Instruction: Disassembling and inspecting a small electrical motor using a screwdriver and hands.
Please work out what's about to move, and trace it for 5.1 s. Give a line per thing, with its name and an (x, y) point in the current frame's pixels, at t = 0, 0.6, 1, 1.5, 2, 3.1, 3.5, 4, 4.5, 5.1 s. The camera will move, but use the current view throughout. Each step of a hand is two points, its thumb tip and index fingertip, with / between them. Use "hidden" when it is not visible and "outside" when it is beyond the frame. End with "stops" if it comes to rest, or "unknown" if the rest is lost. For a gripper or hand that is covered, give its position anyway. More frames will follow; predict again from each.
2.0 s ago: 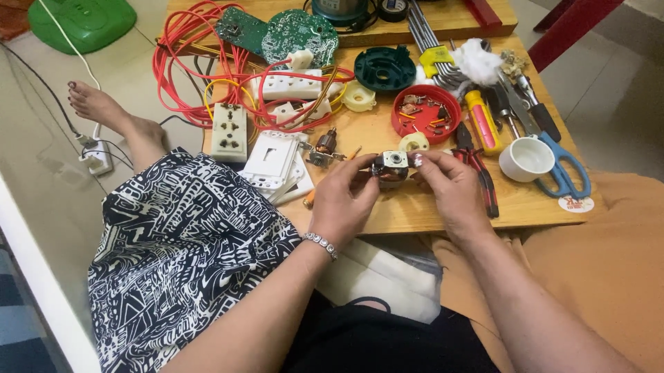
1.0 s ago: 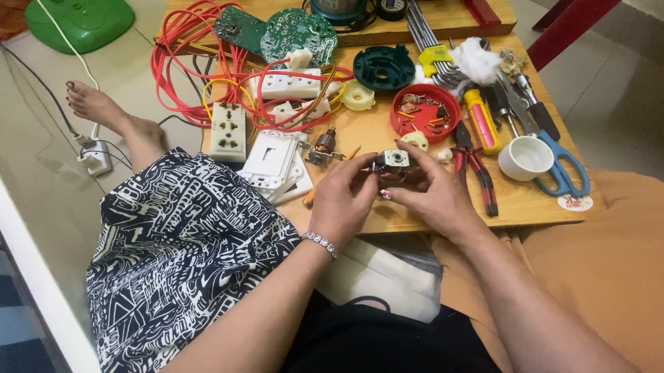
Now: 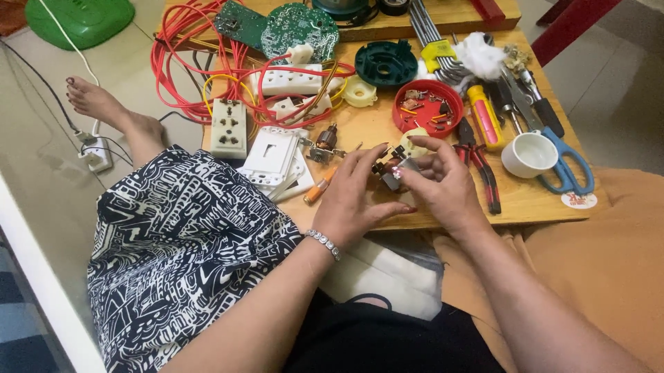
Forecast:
motor stator ring with copper coils: (395, 172) (379, 167) (373, 169) (376, 173) stops
small metal motor end bracket: (390, 159) (376, 153) (379, 152) (383, 159) (386, 155) (384, 160) (389, 157) (395, 160) stops
left hand: (409, 212)/(385, 143) (380, 171)/(366, 150) (381, 183)/(368, 149) (380, 184)/(371, 143) (377, 181)/(373, 151) (392, 181)/(366, 173) (396, 196)/(378, 177) (397, 195)/(374, 150) (389, 194)/(375, 142) (391, 194)/(379, 144)
right hand: (399, 177)/(415, 139) (381, 192)/(393, 154) (391, 187)/(396, 147) (397, 174)/(394, 142) (399, 179)/(399, 155) (393, 166)/(397, 160) (398, 164)/(407, 152) (402, 172)/(405, 162) (408, 178)/(407, 170) (403, 178)/(397, 167)

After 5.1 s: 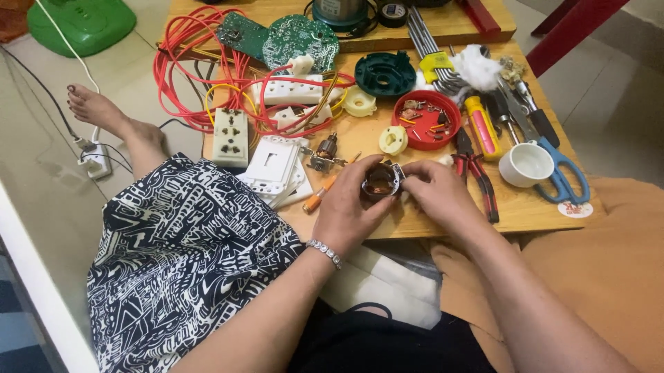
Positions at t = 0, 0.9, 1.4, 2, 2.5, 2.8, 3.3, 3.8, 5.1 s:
motor stator ring with copper coils: (381, 181) (382, 177) (385, 182) (385, 184) (385, 183) (386, 185) (387, 184) (388, 186) (398, 188)
small metal motor end bracket: (397, 172) (409, 151) (393, 168) (392, 171) (392, 171) (392, 173) (392, 172) (394, 174) hidden
left hand: (392, 203)/(380, 154) (396, 201)/(377, 143) (396, 206)/(379, 138) (396, 205)/(387, 148) (398, 205)/(386, 154) (397, 204)/(386, 153) (396, 205)/(387, 149) (393, 203)/(394, 159) (415, 169)/(397, 173)
right hand: (404, 187)/(398, 176) (417, 160)/(416, 136) (400, 181)/(394, 152) (399, 184)/(398, 149) (422, 163)/(421, 145) (416, 171)/(418, 163) (411, 172)/(412, 166) (418, 166)/(416, 162) (406, 201)/(407, 163)

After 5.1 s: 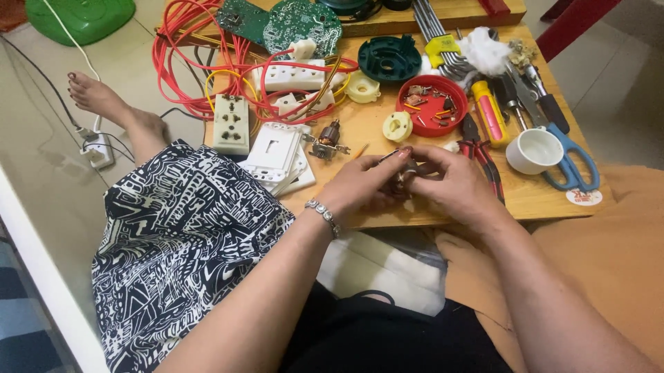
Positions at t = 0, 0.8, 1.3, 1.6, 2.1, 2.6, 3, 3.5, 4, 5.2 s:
motor stator ring with copper coils: (400, 176) (418, 161) (413, 167) (411, 167) (401, 167) stops
small metal motor end bracket: hidden (398, 167) (391, 167) (385, 165) hidden hidden hidden hidden hidden hidden
left hand: (418, 156)/(400, 161) (420, 185)/(398, 166) (390, 184)/(392, 161) (386, 182)/(387, 162) (383, 183)/(386, 167) (384, 182)/(386, 168) (382, 183)/(385, 168) (385, 184)/(385, 167) (383, 182)/(385, 166) (380, 181)/(382, 164)
right hand: (409, 190)/(410, 151) (418, 167)/(413, 171) (416, 165)/(415, 164) (397, 202)/(410, 140) (394, 196)/(404, 147) (401, 192)/(409, 146) (404, 190)/(411, 147) (407, 193)/(411, 151) (411, 191)/(413, 145) (405, 191)/(409, 148)

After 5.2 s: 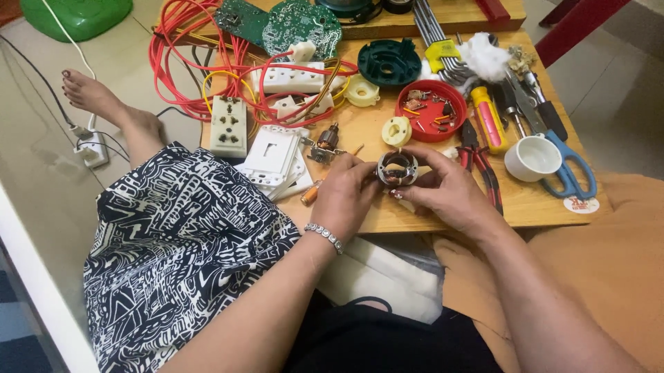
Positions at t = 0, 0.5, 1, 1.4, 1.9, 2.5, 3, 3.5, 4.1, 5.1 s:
motor rotor with metal mounting plate: (326, 143) (326, 143) (326, 143) (326, 143) (326, 143) (326, 143) (326, 143) (326, 143) (334, 141) (351, 122)
left hand: (378, 186)/(379, 169) (377, 184)/(380, 168) (376, 183)/(377, 158) (372, 183)/(368, 168) (378, 187)/(369, 163) (378, 189)/(369, 166) (370, 187)/(359, 142) (342, 175)/(364, 125) (339, 159)/(330, 146) (339, 119)/(337, 113)
right hand: (402, 196)/(407, 152) (401, 195)/(407, 148) (397, 194)/(408, 144) (402, 195)/(410, 152) (405, 207)/(423, 168) (388, 220)/(404, 173) (397, 205)/(419, 155) (403, 200)/(420, 152) (406, 196)/(421, 152) (408, 196)/(419, 156)

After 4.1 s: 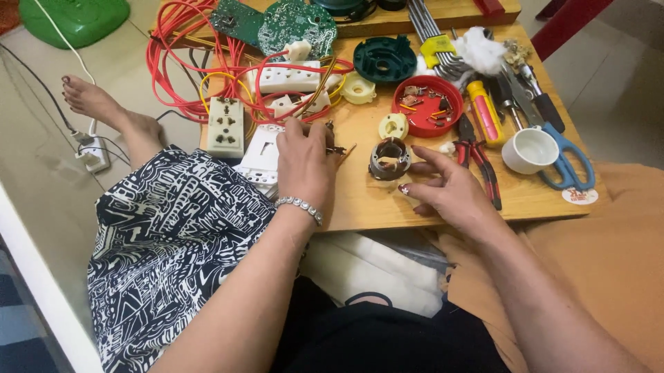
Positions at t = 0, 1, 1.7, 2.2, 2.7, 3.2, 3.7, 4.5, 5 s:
motor rotor with metal mounting plate: (331, 140) (346, 120) (384, 158) (396, 151) (395, 143) (400, 139) (403, 137) (406, 141) (408, 143)
left hand: (337, 158)/(328, 145) (335, 117)/(334, 112) (397, 144)/(393, 141) (417, 135)/(408, 136) (419, 131)/(412, 126) (375, 112)/(386, 101) (402, 177)/(387, 129) (410, 190)/(393, 148) (403, 189)/(388, 148)
right hand: (405, 193)/(419, 149) (407, 193)/(417, 153) (405, 191)/(415, 159) (404, 192)/(415, 161) (409, 180)/(424, 145) (421, 152)/(425, 143) (431, 148)/(433, 144) (436, 149)/(433, 147) (436, 151)/(432, 147)

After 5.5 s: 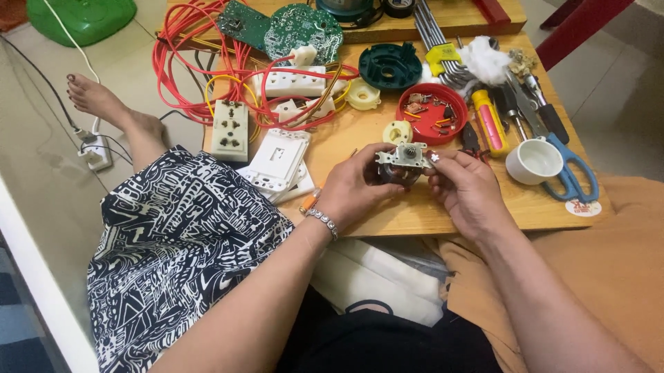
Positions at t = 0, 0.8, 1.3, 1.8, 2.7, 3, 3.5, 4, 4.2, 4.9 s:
left hand: (405, 195)/(395, 148) (404, 195)/(391, 150) (406, 191)/(388, 152) (407, 194)/(395, 144) (408, 192)/(382, 124) (406, 191)/(382, 125) (409, 192)/(387, 133) (410, 192)/(388, 135) (411, 193)/(389, 136) (408, 195)/(390, 151)
right hand: (434, 159)/(431, 156) (434, 153)/(433, 149) (430, 153)/(429, 150) (438, 149)/(430, 147) (427, 162)/(428, 142) (442, 147)/(427, 148) (424, 163)/(423, 145) (427, 158)/(427, 153) (427, 154)/(425, 153) (410, 180)/(413, 143)

